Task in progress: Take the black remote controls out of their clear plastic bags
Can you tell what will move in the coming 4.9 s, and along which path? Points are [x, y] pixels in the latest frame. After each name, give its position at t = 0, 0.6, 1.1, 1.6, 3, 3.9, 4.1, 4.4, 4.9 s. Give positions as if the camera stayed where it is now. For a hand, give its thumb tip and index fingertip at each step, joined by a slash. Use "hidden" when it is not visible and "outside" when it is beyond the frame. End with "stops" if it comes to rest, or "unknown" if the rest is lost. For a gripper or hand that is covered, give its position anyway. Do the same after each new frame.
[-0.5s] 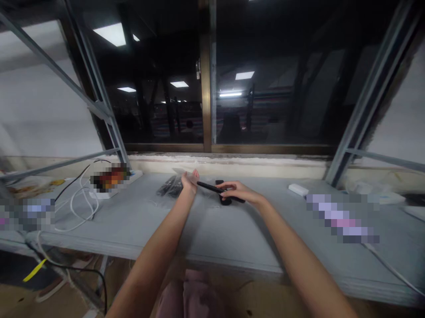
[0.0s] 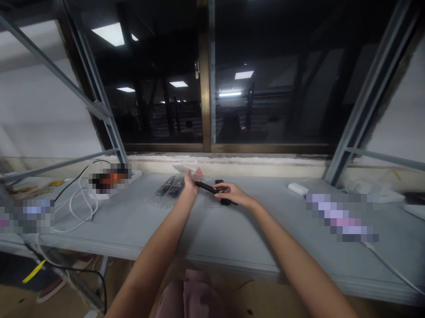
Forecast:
black remote control: [214, 191] [212, 186] [211, 187] [213, 187] [213, 182] [212, 176] [218, 175] [220, 174] [215, 171]
clear plastic bag: [186, 172] [186, 176] [184, 172] [182, 172] hidden [210, 173] [217, 174] [220, 174] [215, 177]
right hand: [215, 197]/[211, 188] [215, 193]/[212, 183] [214, 192]/[210, 186] [216, 191]/[212, 185] [211, 198]/[212, 176] [216, 189]/[214, 178] [224, 182]/[221, 174] [222, 186]/[220, 185] [217, 185]/[214, 179]

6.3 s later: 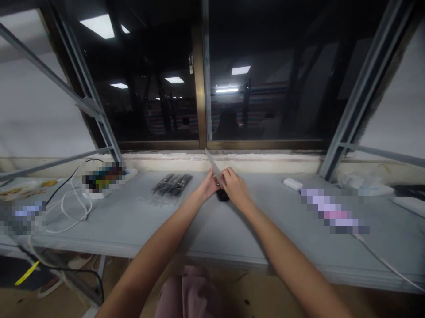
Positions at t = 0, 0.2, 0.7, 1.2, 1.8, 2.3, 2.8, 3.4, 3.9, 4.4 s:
black remote control: [222, 192] [222, 192] [219, 188] [219, 187] [222, 171] [217, 179] [211, 182] [219, 177] [210, 179] [217, 180]
clear plastic bag: [214, 167] [213, 171] [194, 169] [189, 171] [182, 170] [182, 169] [189, 171] [216, 174] [211, 180] [216, 182]
left hand: [212, 166]/[224, 171] [213, 167]/[222, 171] [198, 167]/[203, 169] [196, 169]/[199, 171] [184, 168]/[191, 167] [186, 167]/[194, 167] [199, 167]/[200, 168] [215, 174]/[221, 176] [208, 175]/[211, 176] [217, 181]/[218, 180]
right hand: [221, 178]/[221, 179] [222, 179]/[221, 177] [218, 187]/[221, 180] [219, 193]/[222, 187] [226, 178]/[224, 168] [224, 183]/[220, 179] [214, 188]/[216, 175] [214, 187]/[215, 172] [215, 189]/[213, 178] [220, 185]/[216, 181]

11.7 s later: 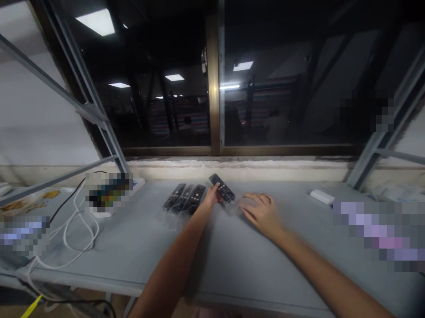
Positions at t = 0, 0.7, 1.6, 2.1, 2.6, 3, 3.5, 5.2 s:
black remote control: [194, 201] [194, 201] [194, 201] [194, 201] [194, 201] [194, 201] [194, 201] [206, 180]
black remote control: [222, 188] [223, 188] [223, 193] [245, 189] [262, 186] [243, 195] [240, 201] [235, 203]
clear plastic bag: [191, 206] [191, 206] [191, 206] [191, 206] [191, 206] [191, 206] [191, 206] [216, 183]
clear plastic bag: [226, 195] [226, 192] [224, 197] [210, 190] [212, 209] [217, 215] [221, 212] [221, 212]
left hand: [219, 181]/[219, 188] [220, 182]/[221, 188] [217, 186]/[218, 188] [206, 185]/[208, 181] [212, 186]/[205, 181] [224, 203]/[223, 196] [235, 209]/[233, 204] [201, 179]/[206, 178]
right hand: [243, 207]/[240, 207] [238, 200]/[229, 194] [231, 213]/[225, 208] [265, 190]/[258, 182] [264, 184]/[261, 186] [239, 206]/[239, 198] [240, 208]/[239, 195] [236, 197]/[230, 188]

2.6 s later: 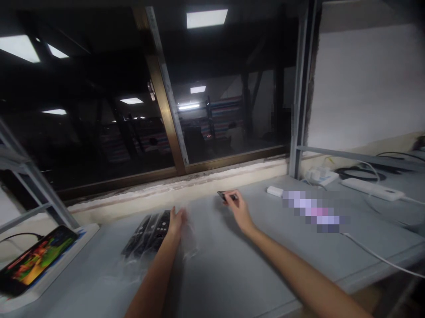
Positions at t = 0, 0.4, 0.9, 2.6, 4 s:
black remote control: [158, 232] [158, 232] [158, 232] [179, 206] [195, 204]
black remote control: [226, 198] [215, 211] [213, 217] [207, 222] [207, 222]
clear plastic bag: [154, 242] [154, 242] [154, 242] [183, 208] [202, 207]
left hand: [184, 209]/[176, 205] [199, 225]/[197, 216] [209, 229]/[207, 223] [169, 205]/[174, 203] [191, 201]/[194, 204]
right hand: [227, 196]/[227, 198] [212, 223]/[212, 214] [214, 225]/[212, 211] [205, 217]/[199, 208] [207, 216]/[204, 213]

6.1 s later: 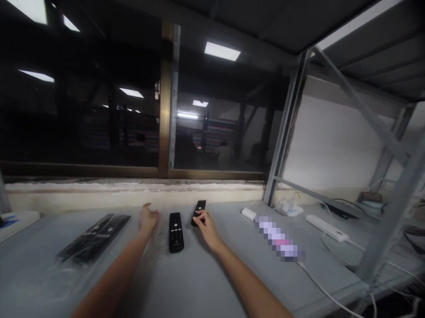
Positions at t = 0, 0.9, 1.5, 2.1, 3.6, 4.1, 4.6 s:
black remote control: [199, 213] [192, 226] [190, 222] stops
black remote control: [104, 238] [104, 238] [104, 238] [100, 239] hidden [169, 208] [177, 209]
clear plastic bag: [153, 237] [155, 248] [155, 248] [155, 248] [155, 248] hidden hidden
clear plastic bag: [94, 249] [94, 249] [94, 249] [93, 247] hidden [173, 215] [180, 214]
left hand: [157, 209]/[158, 202] [161, 227]/[164, 216] [169, 262]/[170, 230] [116, 220]/[118, 214] unknown
right hand: [196, 217]/[198, 220] [192, 231]/[192, 216] [178, 248]/[173, 234] [182, 244]/[178, 232] [185, 231]/[183, 227] [184, 233]/[176, 228] [185, 229]/[178, 218]

